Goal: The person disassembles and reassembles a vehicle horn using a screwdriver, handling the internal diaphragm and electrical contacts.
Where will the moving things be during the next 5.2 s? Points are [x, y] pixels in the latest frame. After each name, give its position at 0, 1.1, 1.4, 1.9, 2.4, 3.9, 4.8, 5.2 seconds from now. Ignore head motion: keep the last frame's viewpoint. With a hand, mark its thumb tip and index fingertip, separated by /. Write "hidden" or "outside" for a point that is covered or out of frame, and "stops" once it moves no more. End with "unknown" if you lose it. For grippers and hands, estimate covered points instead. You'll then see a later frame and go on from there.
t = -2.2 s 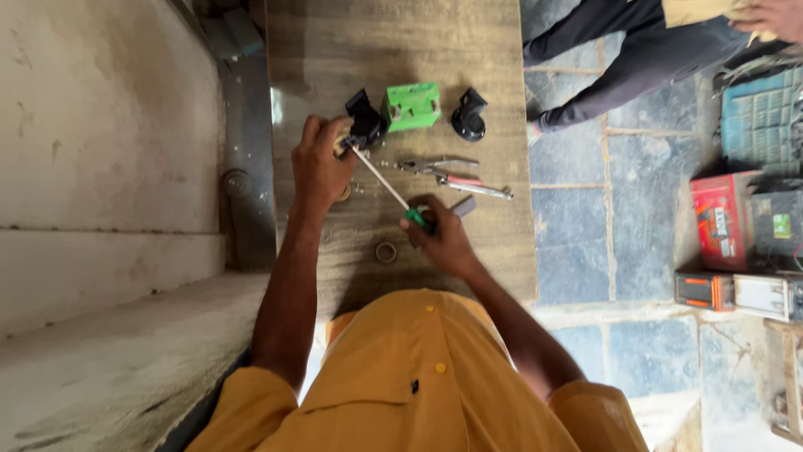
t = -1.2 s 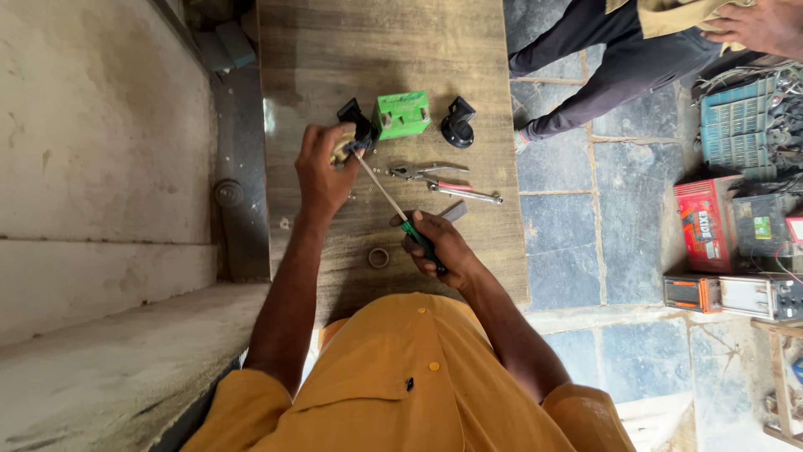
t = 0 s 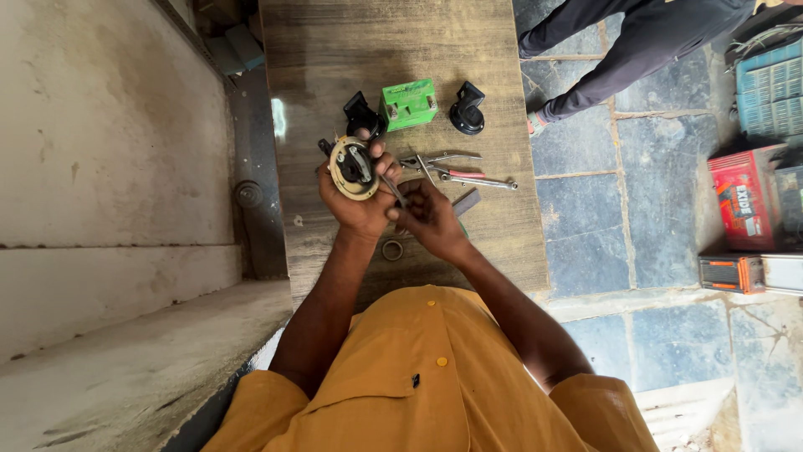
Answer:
round brass horn body: [354, 168] [370, 163] [394, 183] [394, 185] [393, 170] [385, 180] stops
left hand: [331, 154]/[363, 138] [337, 156]/[353, 145] [383, 169]/[385, 147] [423, 195]/[405, 159] [401, 186]/[392, 138] [380, 162]/[398, 148] [361, 164]/[388, 147] [368, 164]/[390, 148]
right hand: [394, 213]/[398, 197] [426, 174]/[424, 170] [410, 168]/[409, 153] [418, 170]/[414, 166] [400, 190]/[410, 176] [398, 202]/[401, 198] [410, 179]/[394, 179] [401, 182]/[389, 180]

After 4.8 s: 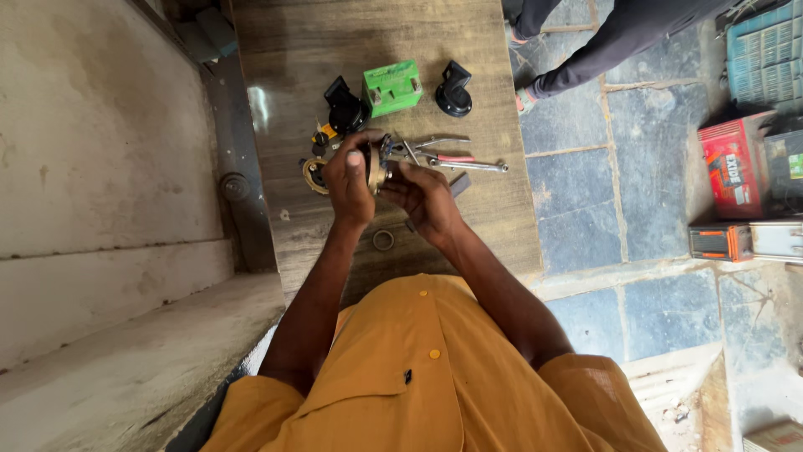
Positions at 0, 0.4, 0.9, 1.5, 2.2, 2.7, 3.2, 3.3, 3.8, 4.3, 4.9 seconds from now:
left hand: [352, 154]/[379, 135] [359, 153]/[382, 135] [356, 155]/[379, 138] [345, 152]/[374, 140] [344, 151]/[372, 141] [343, 149]/[372, 145] [311, 146]/[377, 140] [314, 145]/[379, 137] [346, 139]/[379, 130] [359, 143]/[379, 134] [337, 142]/[376, 139]
right hand: [403, 167]/[387, 167] [395, 169]/[382, 168] [398, 179]/[386, 169] [387, 167]/[381, 182] [383, 180]/[385, 168] [392, 178]/[391, 165] [401, 188]/[403, 182] [402, 187]/[404, 174] [387, 165]/[390, 157] [393, 163]/[397, 162] [387, 175]/[389, 166]

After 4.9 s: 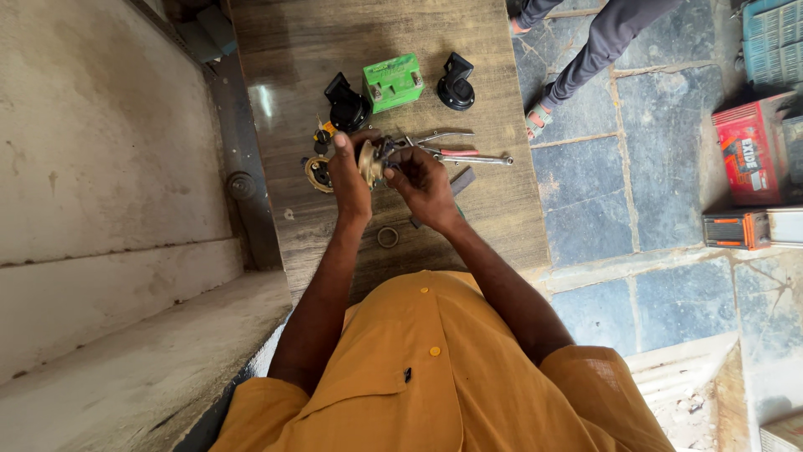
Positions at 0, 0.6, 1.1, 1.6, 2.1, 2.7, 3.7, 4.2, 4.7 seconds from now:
round brass horn body: [371, 163] [363, 142] [357, 100] [370, 104] stops
left hand: [335, 142]/[375, 137] [369, 136]/[375, 126] [366, 86]/[372, 89] [372, 78]/[370, 87] [370, 78]/[369, 89] [374, 77]/[369, 87] [376, 75]/[368, 84] [376, 77]/[360, 80] [377, 80]/[356, 79]
right hand: [386, 174]/[388, 164] [439, 148]/[440, 150] [427, 115]/[426, 103] [439, 84]/[440, 83] [435, 84]/[437, 82] [432, 80]/[433, 75] [431, 76]/[432, 70] [432, 85]/[433, 78] [435, 78]/[435, 72]

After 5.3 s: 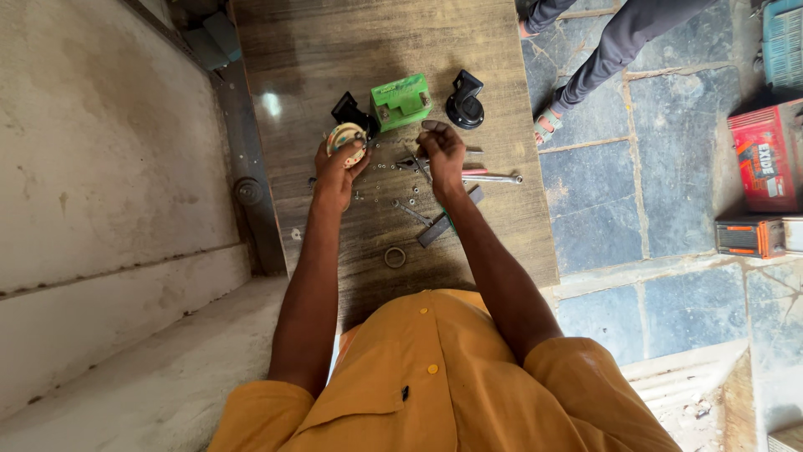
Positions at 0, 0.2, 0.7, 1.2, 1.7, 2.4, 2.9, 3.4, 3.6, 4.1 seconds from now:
round brass horn body: [348, 143] [336, 147] [340, 171] [293, 171] [291, 204] [355, 212] [387, 226] [384, 225] [382, 223] [377, 217]
black snail-shaped horn cover: [464, 102] [464, 102] [464, 102] [464, 102] [464, 102] [450, 103] [440, 140] [462, 133] [466, 133] [469, 139]
left hand: [361, 142]/[348, 132] [330, 149]/[328, 136] [303, 158]/[351, 144] [249, 163]/[298, 141] [243, 203]/[290, 180] [318, 196]/[363, 192] [358, 201]/[401, 209] [355, 199]/[396, 208] [353, 200]/[394, 206] [348, 196]/[386, 198]
right hand: [423, 138]/[424, 128] [403, 178]/[403, 171] [374, 252]/[356, 242] [440, 186]/[442, 170] [380, 206]/[378, 195] [416, 111]/[464, 70] [418, 159]/[455, 130] [429, 131]/[478, 115] [430, 137]/[486, 107] [436, 152]/[432, 150]

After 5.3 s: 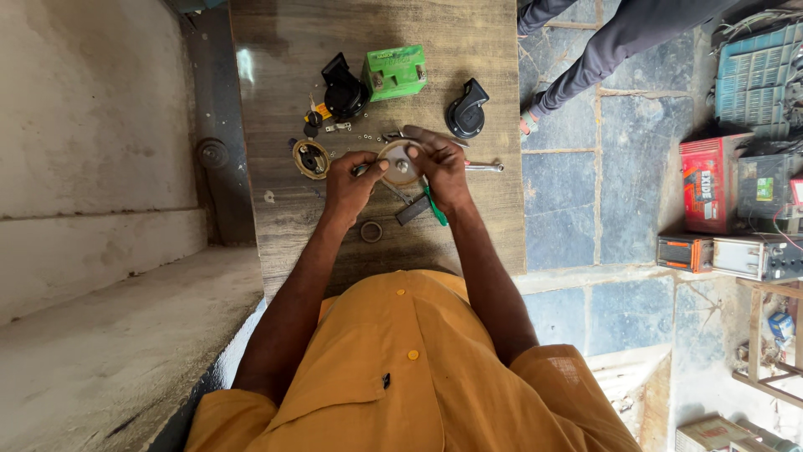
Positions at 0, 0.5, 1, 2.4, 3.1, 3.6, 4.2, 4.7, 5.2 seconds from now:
round brass horn body: hidden hidden hidden [367, 176] [360, 157] [364, 169] stops
metal diaphragm disc: [401, 163] [400, 162] [396, 161] [404, 154] [363, 153] [368, 166] stops
left hand: [387, 165]/[383, 162] [384, 161]/[380, 157] [379, 157]/[376, 153] [379, 137]/[379, 130] [336, 126]/[359, 124] [335, 118]/[381, 131] [350, 130]/[382, 133] stops
right hand: [411, 150]/[408, 134] [407, 149]/[408, 151] [409, 149]/[409, 153] [414, 144]/[400, 141] [359, 187]/[361, 147] [388, 177]/[373, 165] [386, 186]/[365, 168] stops

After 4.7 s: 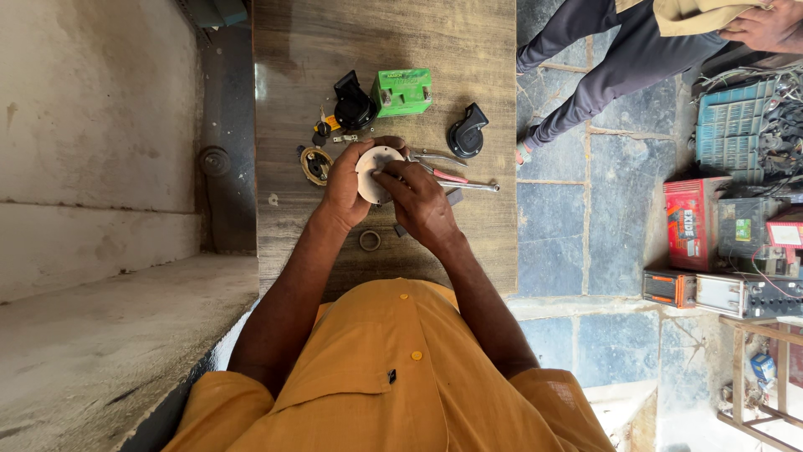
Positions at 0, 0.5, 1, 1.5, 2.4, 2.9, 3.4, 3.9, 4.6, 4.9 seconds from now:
round brass horn body: [378, 177] [377, 177] [377, 177] [378, 176] [411, 177] [427, 192] [421, 184] [409, 169] [388, 156] [384, 137]
metal diaphragm disc: [380, 173] [379, 173] [380, 173] [375, 173] [410, 173] [427, 189] hidden hidden hidden hidden
left hand: [366, 141]/[396, 143] [366, 140]/[396, 144] [366, 142]/[396, 146] [360, 145]/[391, 146] [432, 197]/[418, 131] [413, 202]/[442, 159] [427, 209]/[418, 174] [420, 201]/[417, 159] [352, 133]/[397, 122] [368, 98]/[396, 114]
right hand: [396, 195]/[377, 174] [395, 194]/[376, 174] [394, 193]/[376, 172] [405, 165]/[406, 155] [427, 166]/[427, 161] [444, 168]/[440, 166] [445, 164]/[430, 169] [430, 182]/[426, 179] [405, 169]/[395, 164] [414, 158]/[431, 135]

